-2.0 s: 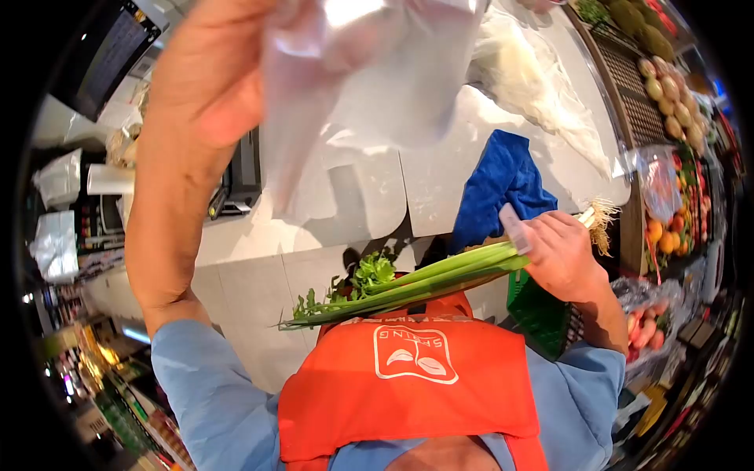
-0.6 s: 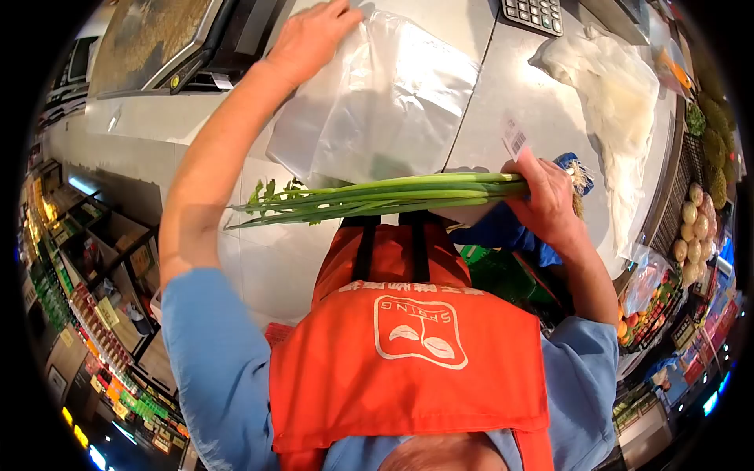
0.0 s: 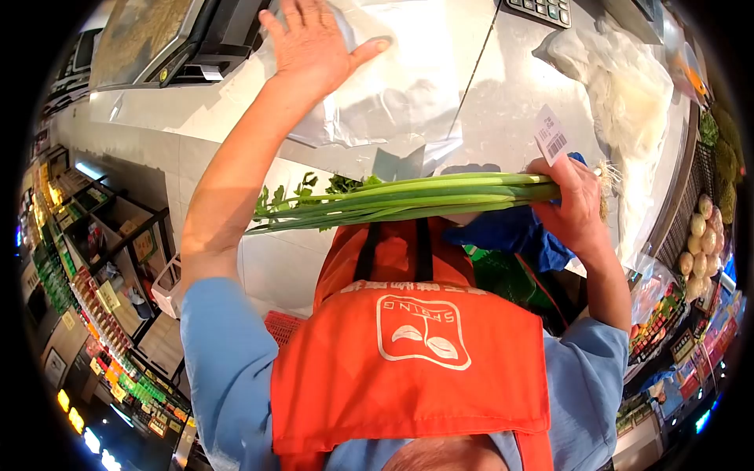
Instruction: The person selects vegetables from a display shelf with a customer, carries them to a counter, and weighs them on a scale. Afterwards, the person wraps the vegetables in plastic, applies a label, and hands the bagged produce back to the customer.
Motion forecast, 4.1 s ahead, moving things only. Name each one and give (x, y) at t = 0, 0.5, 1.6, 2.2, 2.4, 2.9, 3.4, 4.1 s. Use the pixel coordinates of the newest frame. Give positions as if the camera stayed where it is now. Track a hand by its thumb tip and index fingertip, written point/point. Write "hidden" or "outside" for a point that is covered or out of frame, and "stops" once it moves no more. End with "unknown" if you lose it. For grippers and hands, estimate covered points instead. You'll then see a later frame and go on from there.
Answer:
bunch of green onions and celery: (422, 195) (409, 147) (396, 128) (395, 126) (392, 125) (384, 124) (384, 120) (355, 142)
clear plastic bag: (377, 82) (375, 86) (375, 86) (362, 92) (358, 89) (353, 88) (346, 75) (301, 69)
white barcode label: (550, 134) (503, 66) (410, 128) (424, 51) (458, 151) (409, 106) (412, 81) (394, 66)
left hand: (361, 43)/outside (362, 94)/(371, 93) (382, 151)/(407, 131) (402, 128)/(396, 115) (405, 114)/(394, 108) (374, 104)/(361, 80) (378, 137)/(388, 108) (387, 153)/(381, 107)
right hand: (531, 186)/(541, 151) (505, 143)/(502, 82) (437, 154)/(412, 132) (436, 114)/(426, 74) (445, 138)/(431, 124) (438, 121)/(405, 99) (429, 122)/(402, 90) (417, 135)/(395, 77)

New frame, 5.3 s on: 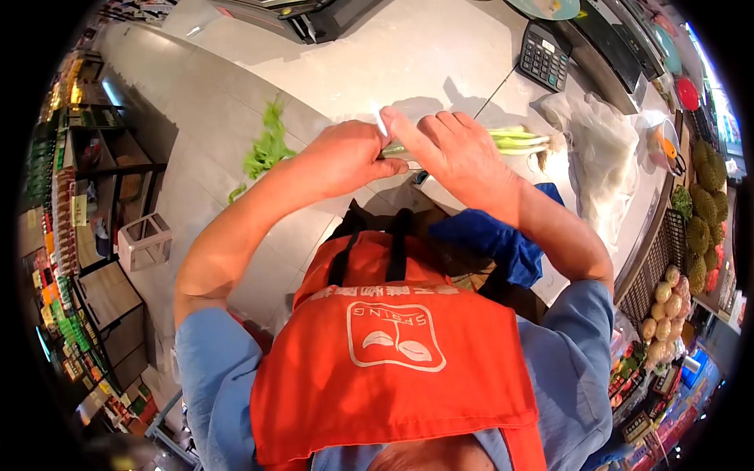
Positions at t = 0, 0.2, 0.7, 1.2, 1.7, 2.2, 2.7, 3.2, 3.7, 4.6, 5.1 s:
bunch of green onions and celery: (389, 151) (377, 149) (322, 121) (321, 116) (336, 139) (336, 160) (340, 140) (345, 151) (344, 163) (346, 157) (337, 144)
clear plastic bag: (395, 153) (382, 146) (336, 118) (334, 116) (348, 144) (341, 171) (346, 141) (350, 152) (346, 165) (350, 157) (341, 145)
white barcode label: (381, 121) (374, 73) (310, 51) (316, 50) (334, 70) (345, 88) (340, 81) (351, 89) (342, 109) (345, 123) (346, 130)
left hand: (393, 171)/(378, 145) (365, 164)/(362, 136) (316, 134)/(311, 115) (315, 138)/(305, 115) (328, 150)/(324, 125) (342, 171)/(334, 150) (343, 165)/(327, 151) (341, 175)/(337, 157) (338, 189)/(335, 184) (334, 175)/(335, 157) (331, 166)/(324, 151)
right hand: (429, 155)/(388, 112) (414, 167)/(385, 99) (339, 141)/(312, 66) (334, 133)/(326, 63) (359, 151)/(342, 84) (373, 166)/(348, 90) (364, 154)/(347, 91) (377, 159)/(355, 98) (376, 166)/(345, 113) (372, 111)/(358, 60) (353, 158)/(350, 150)

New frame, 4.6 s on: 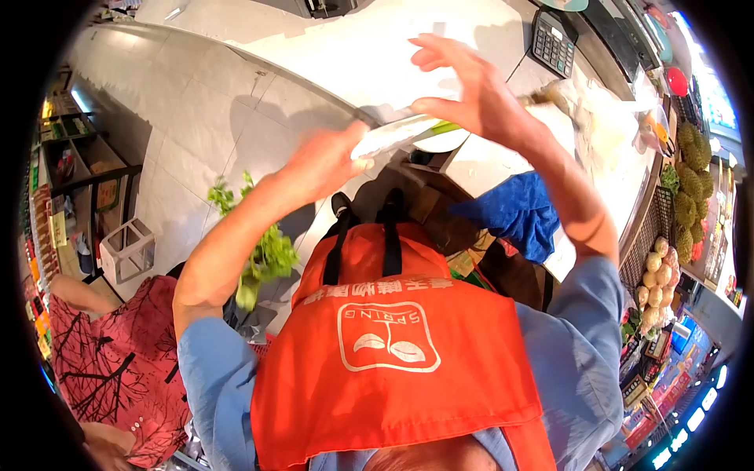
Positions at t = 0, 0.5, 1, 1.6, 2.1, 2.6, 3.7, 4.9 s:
bunch of green onions and celery: (377, 141) (366, 127) (354, 130) (356, 137) (359, 146) (345, 145) (320, 165) (320, 165)
clear plastic bag: (377, 141) (366, 127) (354, 130) (356, 137) (363, 143) (349, 141) (323, 161) (323, 163)
white barcode label: (393, 104) (394, 112) (371, 115) (374, 128) (375, 135) (360, 127) (341, 142) (362, 129)
left hand: (364, 162)/(363, 141) (361, 151)/(350, 135) (353, 149)/(339, 135) (347, 159)/(341, 138) (346, 158)/(339, 145) (352, 167)/(345, 153) (331, 189)/(333, 177) (323, 195)/(304, 185)
right hand: (423, 94)/(415, 36) (404, 143)/(397, 135) (382, 132)/(378, 133) (376, 125)/(381, 116) (380, 117)/(382, 115) (355, 127)/(356, 102) (366, 172)/(348, 107) (365, 175)/(355, 165)

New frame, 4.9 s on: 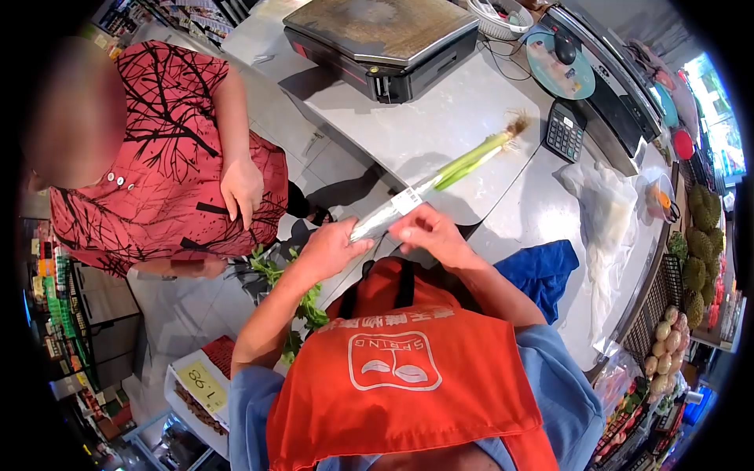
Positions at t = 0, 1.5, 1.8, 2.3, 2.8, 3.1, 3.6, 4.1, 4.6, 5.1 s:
bunch of green onions and celery: (372, 221) (361, 211) (364, 205) (358, 206) (355, 211) (356, 210) (357, 203) (348, 203) (359, 207) (359, 207)
clear plastic bag: (375, 220) (364, 210) (368, 203) (362, 203) (358, 209) (359, 208) (359, 201) (351, 201) (363, 204) (364, 203)
white barcode label: (406, 200) (385, 192) (388, 187) (383, 188) (382, 191) (383, 191) (381, 187) (373, 184) (383, 191) (384, 189)
white barcode label: (383, 88) (383, 88) (383, 88) (383, 88) (383, 88) (383, 88) (379, 91) (365, 211) (356, 211) (358, 210)
left hand: (372, 243)/(358, 234) (358, 232)/(347, 223) (359, 225)/(350, 218) (356, 226)/(347, 216) (350, 228)/(338, 220) (352, 228)/(340, 219) (349, 222)/(337, 214) (344, 222)/(333, 216) (349, 227)/(341, 220) (354, 226)/(343, 220)
right hand: (404, 233)/(398, 225) (383, 104)/(389, 105) (386, 104)/(395, 107) (396, 106)/(401, 107) (389, 117)/(398, 115) (378, 104)/(388, 103) (375, 101)/(378, 104) (365, 215)/(365, 218) stops

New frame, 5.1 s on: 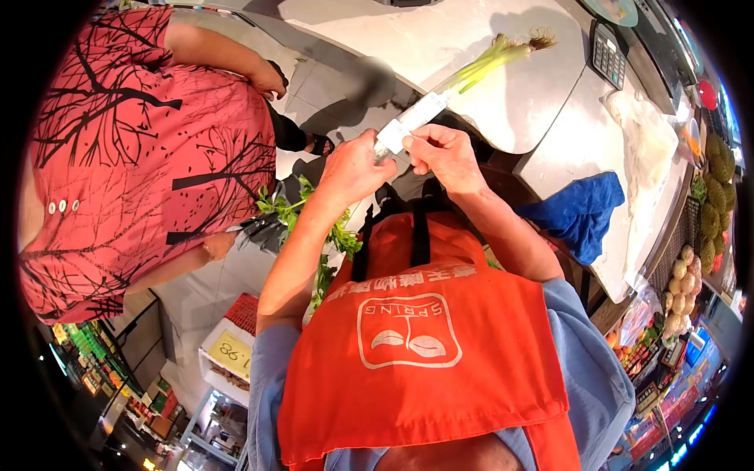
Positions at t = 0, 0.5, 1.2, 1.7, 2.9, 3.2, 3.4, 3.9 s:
bunch of green onions and celery: (396, 133) (396, 132) (401, 132) (434, 146) (241, 281) (220, 279) (218, 280) (195, 293)
clear plastic bag: (402, 127) (403, 126) (408, 126) (436, 146) (244, 269) (222, 263) (223, 255) (195, 293)
white barcode label: (428, 108) (428, 106) (438, 104) hidden (246, 271) (221, 273) (221, 284) hidden
white barcode label: (394, 137) (394, 138) (401, 132) (437, 145) (238, 316) hidden hidden hidden
left hand: (393, 159)/(375, 152) (376, 129)/(387, 148) (384, 124)/(387, 149) (423, 152)/(420, 165) (251, 336)/(231, 330) (230, 344)/(210, 337) (227, 344)/(207, 333) (210, 345)/(182, 344)
right hand: (406, 140)/(405, 146) (402, 144)/(405, 149) (435, 160)/(449, 155) (451, 157)/(436, 127) (442, 311)/(428, 304) (448, 302)/(438, 290) (442, 301)/(433, 288) (408, 299)/(399, 286)

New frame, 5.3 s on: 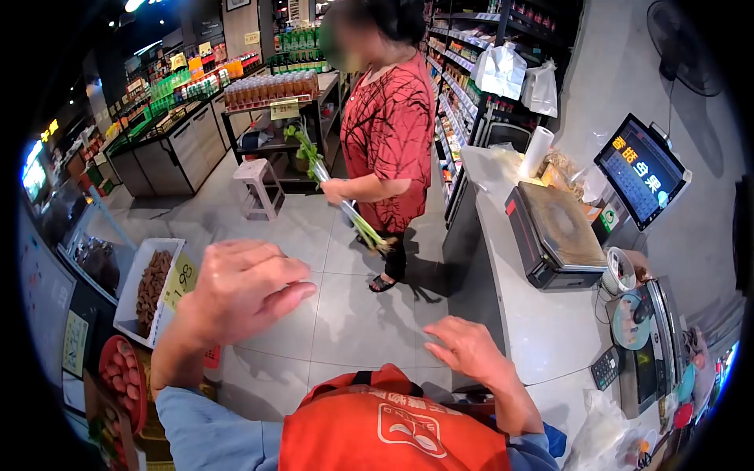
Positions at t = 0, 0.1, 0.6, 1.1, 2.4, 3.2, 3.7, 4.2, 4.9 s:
left hand: (304, 287)/(298, 275) (308, 286)/(297, 279) (337, 265)/(338, 248) (260, 204)/(254, 195) (157, 138)/(151, 106) (229, 99)/(223, 80) (235, 93)/(231, 79) (245, 102)/(243, 89) (77, 341)/(67, 346)
right hand: (430, 348)/(431, 332) (433, 345)/(433, 328) (413, 327)/(410, 312) (345, 281)/(344, 273) (361, 101)/(362, 53) (363, 80)/(359, 56) (362, 73)/(359, 58) (359, 83)/(356, 74) (294, 247)/(285, 245)

